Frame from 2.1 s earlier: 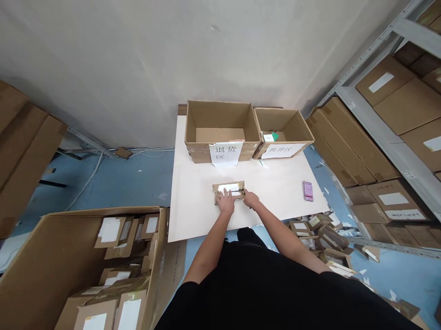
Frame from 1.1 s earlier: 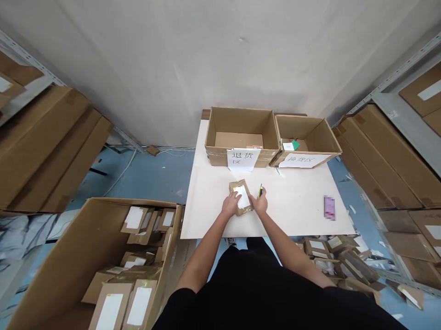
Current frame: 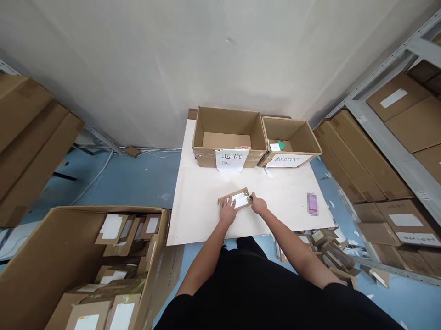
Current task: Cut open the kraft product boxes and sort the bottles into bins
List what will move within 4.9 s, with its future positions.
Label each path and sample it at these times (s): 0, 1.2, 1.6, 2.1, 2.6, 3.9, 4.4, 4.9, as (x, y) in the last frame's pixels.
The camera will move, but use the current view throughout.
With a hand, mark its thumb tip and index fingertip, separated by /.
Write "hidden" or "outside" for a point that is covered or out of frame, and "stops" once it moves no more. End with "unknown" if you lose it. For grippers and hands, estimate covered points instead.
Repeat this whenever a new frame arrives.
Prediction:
small kraft shipping box with white label: (235, 200) (236, 201) (238, 200) (238, 199) (238, 203) (237, 209) stops
yellow and black utility knife: (251, 197) (266, 201) stops
left hand: (238, 209)/(237, 199) (232, 200)/(228, 191) (233, 201)/(226, 193) (233, 201)/(230, 192) (235, 206)/(229, 196) (232, 204)/(231, 201) (235, 205)/(230, 195) (235, 190)/(234, 193)
right hand: (252, 203)/(251, 199) (268, 203)/(268, 199) (246, 213)/(243, 199) (243, 208)/(243, 200) unknown

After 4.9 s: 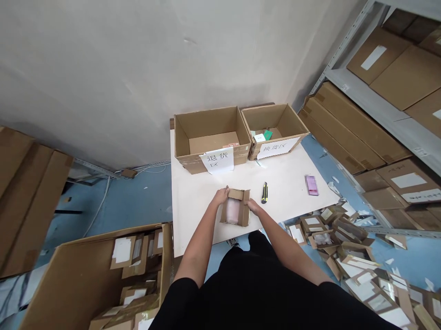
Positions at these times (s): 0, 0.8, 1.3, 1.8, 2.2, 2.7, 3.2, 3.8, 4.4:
small kraft shipping box with white label: (235, 207) (234, 205) (232, 205) (220, 199) (221, 198) (222, 199) (218, 201) (202, 207) (200, 208)
small pink product box: (232, 211) (232, 211) (232, 211) (218, 202) (222, 205) (221, 207) (215, 205) (240, 198) (241, 197)
translucent white protective wrap: (232, 211) (232, 211) (232, 211) (217, 201) (222, 205) (221, 209) (215, 206) (239, 198) (240, 196)
left hand: (229, 189)/(229, 192) (229, 212)/(231, 206) (226, 221)/(224, 204) (213, 214)/(211, 198) (215, 214)/(211, 199) (216, 215)/(212, 199) (214, 215)/(209, 199) (198, 218)/(193, 208) (239, 215)/(243, 209)
right hand: (242, 204)/(241, 202) (238, 207)/(234, 200) (236, 198)/(232, 184) (217, 210)/(212, 200) (220, 212)/(215, 199) (218, 205)/(216, 199) (225, 198)/(217, 199) (246, 201)/(246, 190) (251, 207)/(248, 198)

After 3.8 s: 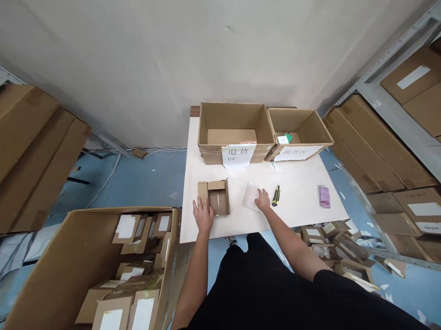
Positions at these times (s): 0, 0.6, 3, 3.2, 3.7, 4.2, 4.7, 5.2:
small pink product box: (252, 196) (252, 196) (254, 195) (262, 186) (275, 162) (272, 157) (269, 154) (257, 150)
translucent white protective wrap: (251, 196) (252, 194) (270, 197) stops
left hand: (210, 208)/(206, 197) (248, 213)/(252, 207) (258, 198)/(255, 195) (269, 191)/(263, 187) (288, 173)/(278, 161) (301, 170)/(287, 159) (291, 166)/(281, 155) (268, 157)/(261, 147)
right hand: (257, 200)/(258, 189) (261, 207)/(258, 197) (262, 201)/(261, 194) (275, 189)/(271, 184) (306, 172)/(297, 161) (303, 171)/(296, 160) (303, 166)/(293, 156) (280, 152)/(276, 146)

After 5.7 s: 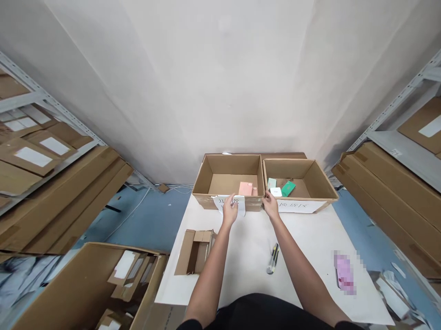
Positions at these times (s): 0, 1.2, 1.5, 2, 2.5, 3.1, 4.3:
small kraft shipping box with white label: (196, 252) (196, 252) (196, 252) (201, 254) (214, 261) (251, 250) outside
translucent white protective wrap: (259, 259) (258, 257) (248, 265) (210, 241) (207, 266) (249, 250) hidden
left hand: (235, 203)/(235, 193) (243, 291)/(248, 272) (250, 290)/(260, 273) (199, 275)/(200, 269) (202, 289)/(206, 281) (235, 275)/(240, 268) outside
right hand: (261, 196)/(263, 190) (271, 272)/(267, 260) (253, 265)/(251, 266) (218, 250)/(216, 244) (204, 279)/(203, 278) (252, 282)/(249, 278) outside

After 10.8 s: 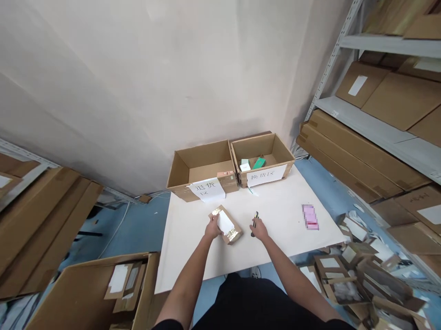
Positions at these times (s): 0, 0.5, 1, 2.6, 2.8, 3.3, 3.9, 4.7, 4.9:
yellow and black utility knife: (254, 224) (258, 225) (248, 213) (243, 237) (245, 237) (270, 231) (268, 236) (269, 245) (268, 243)
taped kraft shipping box with white label: (226, 225) (227, 225) (227, 224) hidden (230, 225) (240, 228) stops
left hand: (222, 235)/(219, 216) (224, 237)/(221, 225) (226, 236)/(224, 225) unknown
right hand: (251, 227)/(251, 222) (255, 227)/(259, 226) (244, 220)/(245, 212) (244, 249)/(238, 238) (243, 249)/(240, 238) (266, 235)/(267, 231) (264, 229)/(267, 235) (261, 236)/(266, 246) (262, 233)/(265, 240)

